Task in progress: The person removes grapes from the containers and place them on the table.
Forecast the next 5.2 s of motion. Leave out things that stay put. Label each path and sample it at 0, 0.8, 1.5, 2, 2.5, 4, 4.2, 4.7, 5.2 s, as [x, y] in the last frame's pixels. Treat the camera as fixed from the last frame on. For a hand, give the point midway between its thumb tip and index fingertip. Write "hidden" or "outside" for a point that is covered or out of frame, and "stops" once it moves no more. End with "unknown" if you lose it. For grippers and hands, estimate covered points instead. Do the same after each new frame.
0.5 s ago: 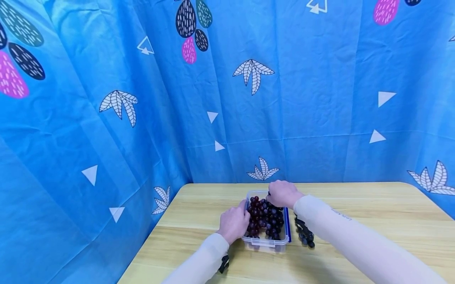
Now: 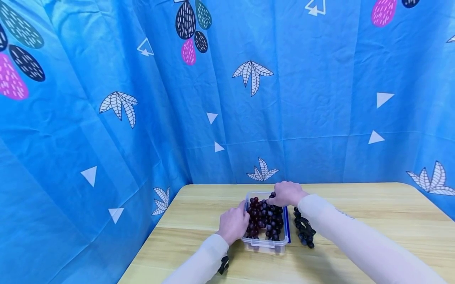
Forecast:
dark purple grape bunch: [273, 219] [273, 219] [272, 220] [273, 221] [272, 218] [277, 198] [280, 194] [300, 185] [322, 196]
right hand: [271, 203] [263, 202] [260, 207] [261, 207] [263, 203] [268, 183] [273, 177] [293, 172] [312, 180]

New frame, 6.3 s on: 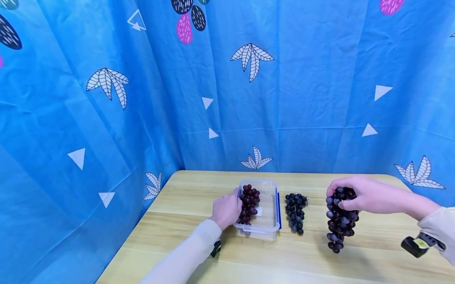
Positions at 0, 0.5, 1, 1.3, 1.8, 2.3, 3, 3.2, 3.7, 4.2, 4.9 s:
dark purple grape bunch: [341, 218] [335, 215] [330, 213] [328, 212] [325, 211] [325, 211] [324, 210] stops
right hand: [331, 201] [324, 200] [320, 196] [318, 197] [315, 194] [314, 192] [309, 187] [310, 186] [318, 183] [316, 190] [316, 190]

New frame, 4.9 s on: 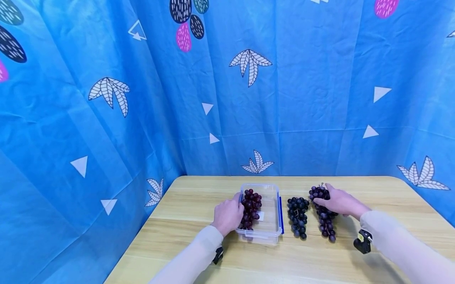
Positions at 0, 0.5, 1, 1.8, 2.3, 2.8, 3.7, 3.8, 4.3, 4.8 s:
right hand: [318, 192] [318, 200] [320, 201] [319, 199] [310, 196] [289, 195] [263, 193] [261, 193] [254, 193] [250, 193]

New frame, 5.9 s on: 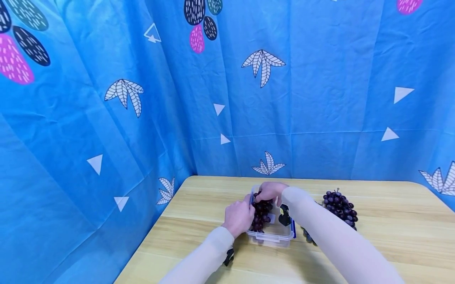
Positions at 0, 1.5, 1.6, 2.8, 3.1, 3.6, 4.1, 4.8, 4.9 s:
red grape bunch: [262, 211] [262, 213] [263, 212] [280, 209] [287, 203] [306, 196] [342, 200] [385, 216] [392, 219]
right hand: [254, 199] [253, 202] [253, 203] [271, 193] [276, 187] [296, 178] [328, 181] [368, 195] [373, 198]

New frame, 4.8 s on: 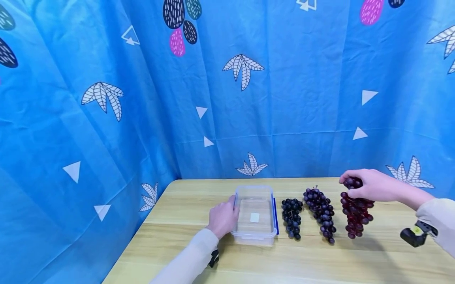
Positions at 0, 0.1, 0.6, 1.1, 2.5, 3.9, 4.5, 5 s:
red grape bunch: [356, 207] [362, 210] [383, 220] [383, 222] [356, 212] [351, 207] stops
right hand: [341, 189] [346, 191] [364, 200] [364, 203] [336, 191] [335, 187] [347, 201] [348, 204]

